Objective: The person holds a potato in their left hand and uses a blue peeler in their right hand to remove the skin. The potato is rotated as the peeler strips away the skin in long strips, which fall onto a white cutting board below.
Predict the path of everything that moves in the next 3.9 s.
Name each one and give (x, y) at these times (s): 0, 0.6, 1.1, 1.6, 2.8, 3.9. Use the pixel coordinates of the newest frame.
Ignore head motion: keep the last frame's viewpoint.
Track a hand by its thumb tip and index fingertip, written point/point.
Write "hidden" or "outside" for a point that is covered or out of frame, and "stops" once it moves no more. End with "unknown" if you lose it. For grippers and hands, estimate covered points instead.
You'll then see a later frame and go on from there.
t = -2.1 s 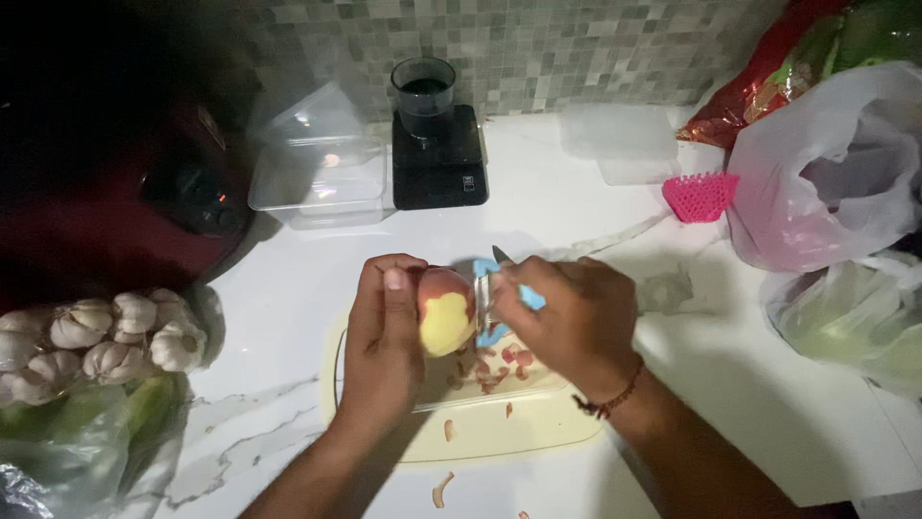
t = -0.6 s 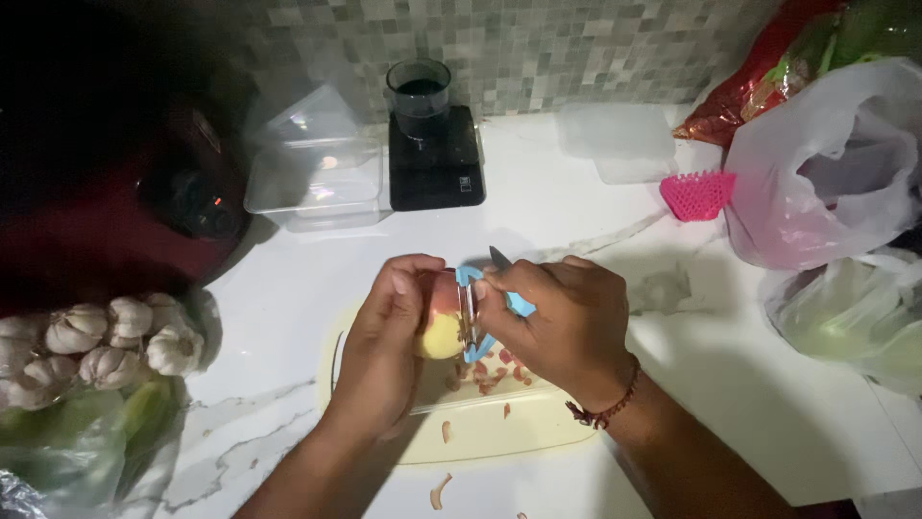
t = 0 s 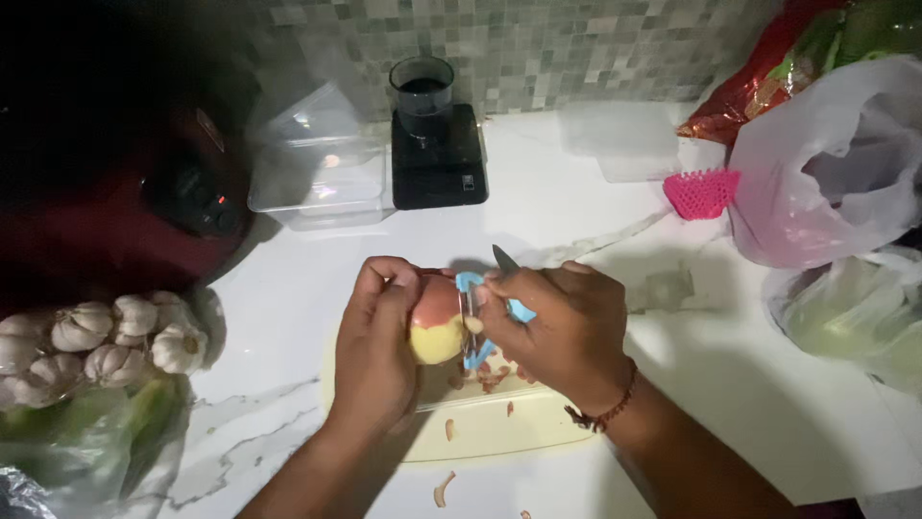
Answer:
partly peeled red-skinned potato (apple-like): (435, 319) (425, 314) (432, 311) (431, 317) (429, 296) (427, 306)
blue peeler: (478, 316) (491, 298) (487, 304) (494, 306) (502, 288) (489, 308)
left hand: (410, 282)/(417, 295) (381, 272)/(396, 289) (384, 268)/(401, 287) (384, 275)/(407, 283) (391, 258)/(409, 257) (387, 271)/(411, 267)
right hand: (492, 284)/(497, 294) (503, 271)/(510, 283) (501, 275)/(520, 297) (507, 281)/(516, 297) (510, 283)/(527, 292) (501, 297)/(483, 302)

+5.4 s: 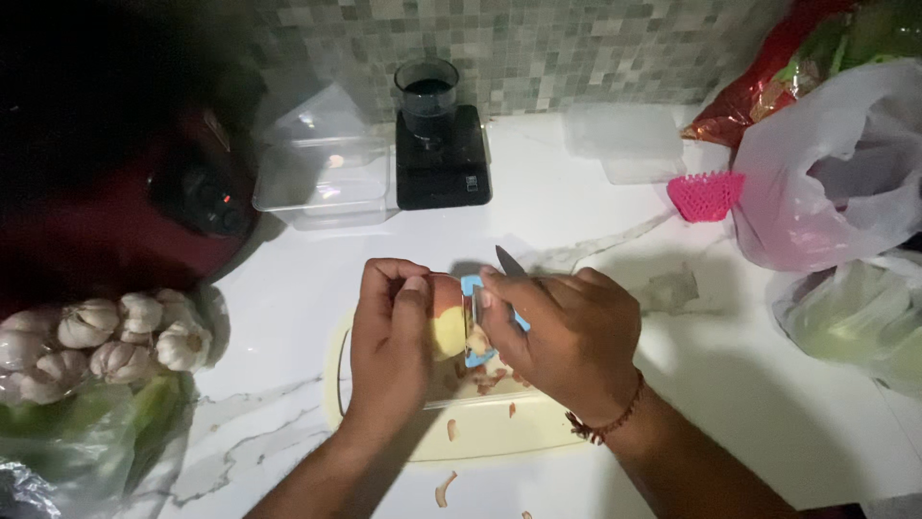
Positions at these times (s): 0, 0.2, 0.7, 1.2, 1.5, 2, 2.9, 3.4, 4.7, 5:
partly peeled red-skinned potato (apple-like): (447, 316) (450, 319) (444, 317) (452, 336) (452, 336) (442, 326) (426, 309) (445, 313) (448, 328) (444, 328)
blue peeler: (480, 317) (487, 312) (484, 311) (491, 319) (491, 318) (477, 320) (502, 280) (477, 320) (505, 303) (504, 300)
left hand: (412, 283)/(424, 283) (411, 285)/(426, 290) (408, 285)/(427, 285) (428, 297)/(446, 296) (430, 292)/(449, 299) (417, 288)/(428, 302) (395, 300)/(404, 276) (420, 269)/(435, 272) (426, 275)/(433, 299) (416, 265)/(450, 282)
right hand: (494, 287)/(487, 278) (506, 281)/(497, 273) (500, 280)/(492, 271) (504, 292)/(504, 286) (511, 291)/(502, 282) (491, 285)/(489, 289) (529, 286)/(513, 246) (481, 293)/(490, 288) (516, 266)/(516, 264) (508, 263)/(512, 267)

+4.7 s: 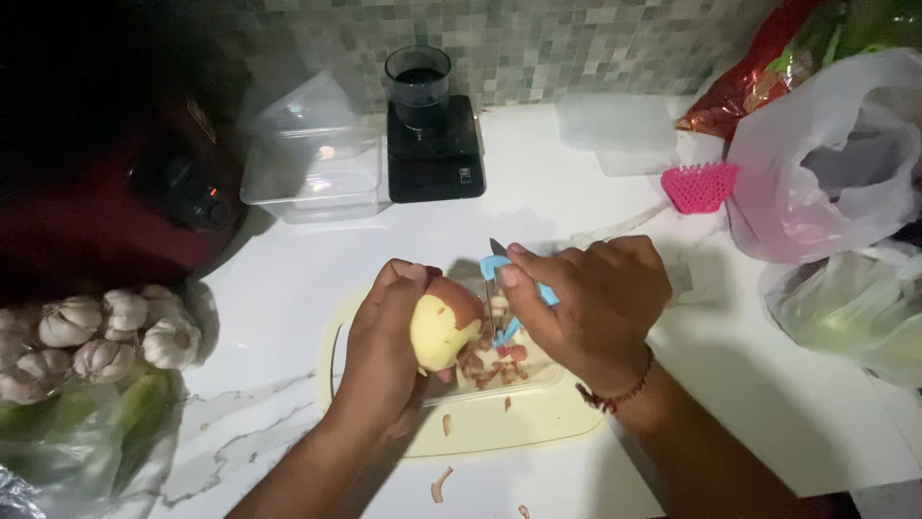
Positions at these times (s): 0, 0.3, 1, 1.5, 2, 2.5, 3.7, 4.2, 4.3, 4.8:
partly peeled red-skinned potato (apple-like): (445, 323) (441, 322) (449, 320) (439, 287) (445, 296) (455, 302) (448, 303) (443, 302) stops
blue peeler: (503, 297) (501, 294) (493, 302) (507, 290) (488, 307) (512, 290) (507, 299) (506, 295) (490, 317) (484, 320)
left hand: (421, 269)/(429, 293) (412, 259)/(446, 276) (412, 264)/(436, 261) (417, 276)/(416, 246) (452, 299)/(449, 274) (438, 304)/(433, 272) (399, 293)/(415, 272) (395, 290)/(410, 271) (413, 291)/(414, 272) (400, 289)/(413, 273)
right hand: (513, 259)/(513, 257) (505, 256)/(509, 260) (500, 267)/(502, 260) (515, 251)/(518, 252) (499, 265)/(501, 256) (518, 255)/(518, 257) (516, 262)/(518, 265) (519, 253)/(516, 257) (499, 274)/(505, 294) (492, 276)/(491, 281)

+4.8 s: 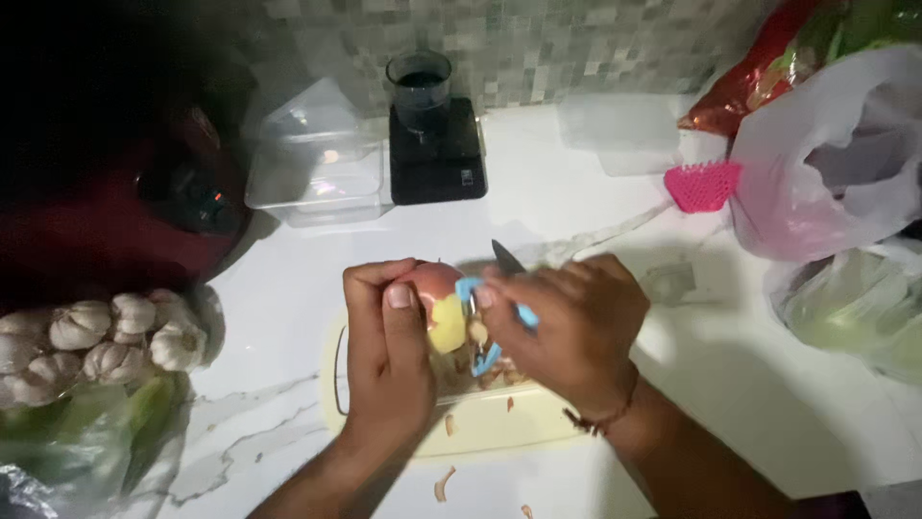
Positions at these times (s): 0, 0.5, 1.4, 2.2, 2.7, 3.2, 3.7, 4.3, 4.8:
partly peeled red-skinned potato (apple-like): (436, 306) (447, 313) (414, 306) (401, 303) (405, 307) (399, 302) (413, 306) stops
blue peeler: (480, 321) (491, 316) (506, 296) (488, 305) (477, 335) (487, 303) (495, 304) (497, 313) (496, 319)
left hand: (397, 291)/(410, 275) (397, 285)/(426, 281) (349, 269)/(393, 265) (338, 280)/(376, 277) (331, 287)/(356, 271) (338, 285)/(358, 265) (354, 287)/(388, 275) (362, 288)/(391, 277) (356, 277)/(395, 278)
right hand: (487, 278)/(487, 283) (495, 277)/(502, 281) (516, 257)/(512, 256) (530, 323)/(495, 281) (500, 342)/(491, 314) (489, 312)/(515, 301) (478, 357)/(521, 302) (493, 325)/(514, 302) (486, 335)/(513, 312)

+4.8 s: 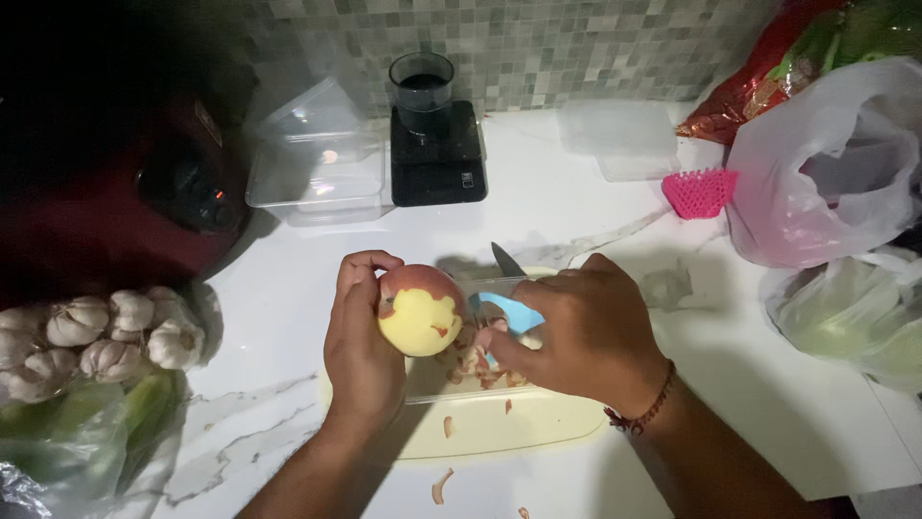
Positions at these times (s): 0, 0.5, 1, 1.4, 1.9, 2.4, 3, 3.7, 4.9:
partly peeled red-skinned potato (apple-like): (421, 310) (425, 301) (429, 291) (424, 304) (442, 324) (443, 328) (429, 325) (431, 326) (442, 319)
blue peeler: (498, 319) (498, 311) (498, 312) (508, 313) (482, 330) (492, 325) (510, 314) (491, 319) (481, 326)
left hand: (360, 275)/(398, 276) (354, 267)/(399, 268) (385, 261)/(403, 253) (378, 263)/(392, 268) (393, 286)/(413, 296) (396, 288)/(418, 302) (378, 284)/(406, 286) (385, 280)/(410, 286) (402, 294)/(417, 286)
right hand: (489, 334)/(516, 311) (494, 332)/(515, 302) (499, 340)/(526, 309) (531, 273)/(560, 318) (494, 284)/(519, 314) (507, 277)/(548, 323) (531, 266)/(555, 310) (502, 282)/(531, 314) (498, 285)/(520, 318)

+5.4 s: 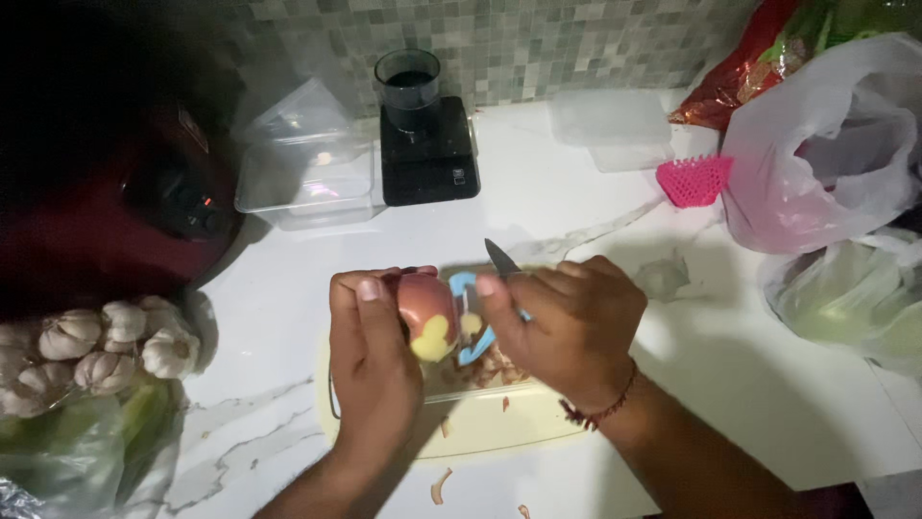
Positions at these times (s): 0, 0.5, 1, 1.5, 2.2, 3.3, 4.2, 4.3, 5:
partly peeled red-skinned potato (apple-like): (428, 316) (428, 317) (433, 323) (409, 321) (424, 313) (427, 316) (427, 307) (427, 308) (426, 319)
blue peeler: (471, 316) (460, 329) (469, 332) (489, 312) (484, 306) (497, 301) (475, 314) (473, 311) (471, 323)
left hand: (363, 281)/(402, 296) (376, 284)/(404, 296) (381, 285)/(427, 298) (332, 287)/(379, 288) (350, 277)/(403, 282) (363, 265)/(413, 268) (411, 279)/(421, 273) (410, 284)/(420, 271) (416, 289)/(426, 285)
right hand: (483, 272)/(521, 314) (478, 285)/(506, 320) (486, 283)/(525, 330) (505, 268)/(541, 311) (502, 260)/(538, 305) (506, 260)/(519, 284) (483, 282)/(505, 292) (479, 283)/(509, 300) (484, 281)/(498, 301)

